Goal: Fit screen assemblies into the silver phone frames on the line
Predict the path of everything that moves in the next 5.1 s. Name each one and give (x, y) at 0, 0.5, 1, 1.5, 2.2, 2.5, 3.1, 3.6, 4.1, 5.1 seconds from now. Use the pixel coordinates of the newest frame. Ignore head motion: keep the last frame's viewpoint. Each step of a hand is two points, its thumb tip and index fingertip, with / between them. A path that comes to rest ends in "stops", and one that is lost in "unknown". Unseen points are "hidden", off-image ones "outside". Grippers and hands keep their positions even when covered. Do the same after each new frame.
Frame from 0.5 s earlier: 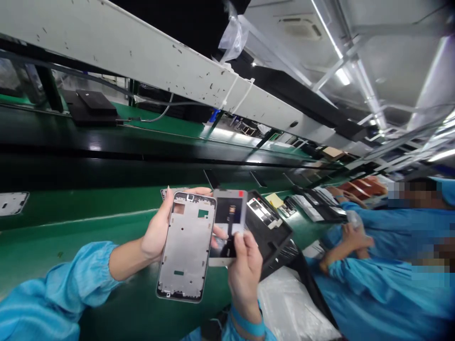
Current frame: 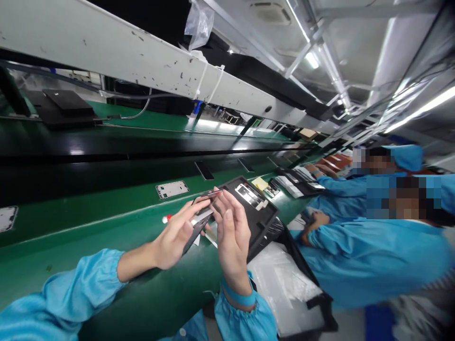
silver phone frame: (197, 224) (206, 232) (143, 191) (156, 200) (162, 198) (159, 195) (170, 208) (177, 220) (168, 208) (155, 195)
phone screen assembly: (210, 216) (211, 213) (161, 161) (180, 176) (195, 219) (192, 221) (175, 205) (177, 221) (168, 208) (157, 195)
left hand: (191, 223)/(214, 202) (207, 262)/(218, 208) (103, 142)/(148, 137) (123, 148)/(172, 154) (129, 150)/(160, 147) (132, 149)/(155, 142) (172, 177)/(170, 172) (167, 175)/(190, 186) (153, 161)/(172, 169) (132, 155)/(141, 155)
right hand: (226, 208)/(220, 193) (224, 199)/(220, 202) (168, 205)/(171, 197) (208, 186)/(177, 189) (195, 251)/(196, 215) (194, 252)/(192, 218) (170, 229)/(179, 194) (199, 209)/(192, 192) (191, 211)/(175, 227) (160, 230)/(159, 256)

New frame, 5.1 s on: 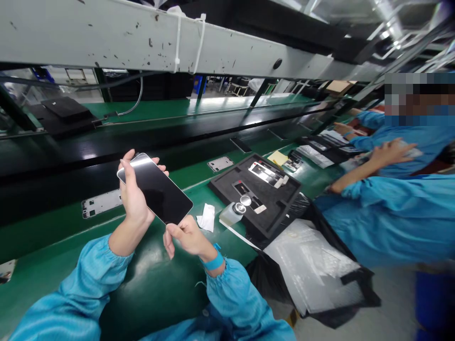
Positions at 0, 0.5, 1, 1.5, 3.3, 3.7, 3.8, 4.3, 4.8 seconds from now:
silver phone frame: (156, 191) (167, 205) (195, 198) (193, 159) hidden hidden hidden hidden hidden
phone screen assembly: (157, 191) (167, 205) (195, 198) (193, 159) hidden hidden hidden hidden hidden
silver phone frame: (102, 203) (102, 203) (102, 203) (102, 203) (156, 211) (177, 238) (183, 233) (199, 221) (148, 187)
phone screen assembly: (249, 196) (249, 196) (249, 196) (249, 196) (276, 173) (202, 185) (204, 185) (205, 200) (154, 152)
left hand: (122, 154)/(134, 152) (149, 156)/(176, 164) (197, 153)/(206, 168) (193, 134)/(190, 133) (124, 170)/(179, 172) (154, 194)/(205, 208) (155, 202)/(208, 212) (200, 241)/(208, 195) (121, 159)/(163, 162)
right hand: (164, 226)/(169, 250) (197, 210)/(180, 221) (252, 186)/(229, 188) (277, 201)/(278, 197) (265, 174)/(267, 174) (207, 196)/(203, 196) (225, 193)/(218, 182) (219, 187)/(213, 178) (176, 202)/(183, 207)

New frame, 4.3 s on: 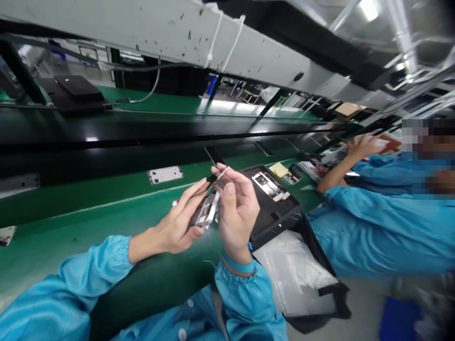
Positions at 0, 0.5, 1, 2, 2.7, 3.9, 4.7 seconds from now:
silver phone frame: (203, 211) (165, 174) (183, 201) (182, 185) (193, 187) (174, 209) (174, 201)
phone screen assembly: (212, 192) (168, 140) (200, 163) (211, 200) (194, 196) (198, 204) (185, 202)
left hand: (203, 228)/(215, 189) (136, 141)/(175, 152) (137, 153)/(191, 174) (134, 155)/(175, 152) (156, 167)/(168, 141) (165, 247)/(172, 178) (175, 244)/(175, 178)
right hand: (228, 181)/(223, 173) (178, 194)/(184, 200) (217, 184)/(186, 186) (204, 238)/(206, 201) (185, 232)/(192, 192) (176, 257)/(204, 205) (165, 250)/(192, 199)

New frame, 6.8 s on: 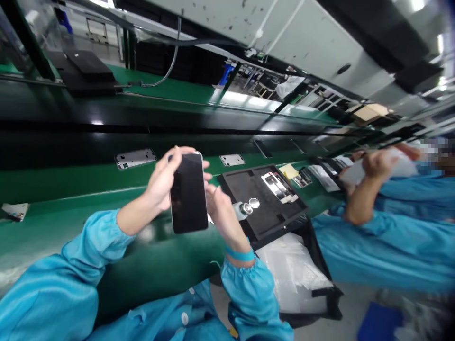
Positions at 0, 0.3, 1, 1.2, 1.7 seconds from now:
silver phone frame: (188, 192) (175, 177) (172, 175) (173, 173) (193, 219)
phone screen assembly: (188, 192) (174, 177) (172, 175) (173, 173) (193, 219)
left hand: (186, 140)/(195, 152) (153, 125)/(175, 130) (120, 136)/(160, 132) (124, 128)/(161, 131) (220, 174)/(218, 190)
right hand: (213, 185)/(195, 200) (196, 209)/(192, 238) (171, 216)/(165, 235) (180, 211)/(170, 229) (236, 198)/(208, 207)

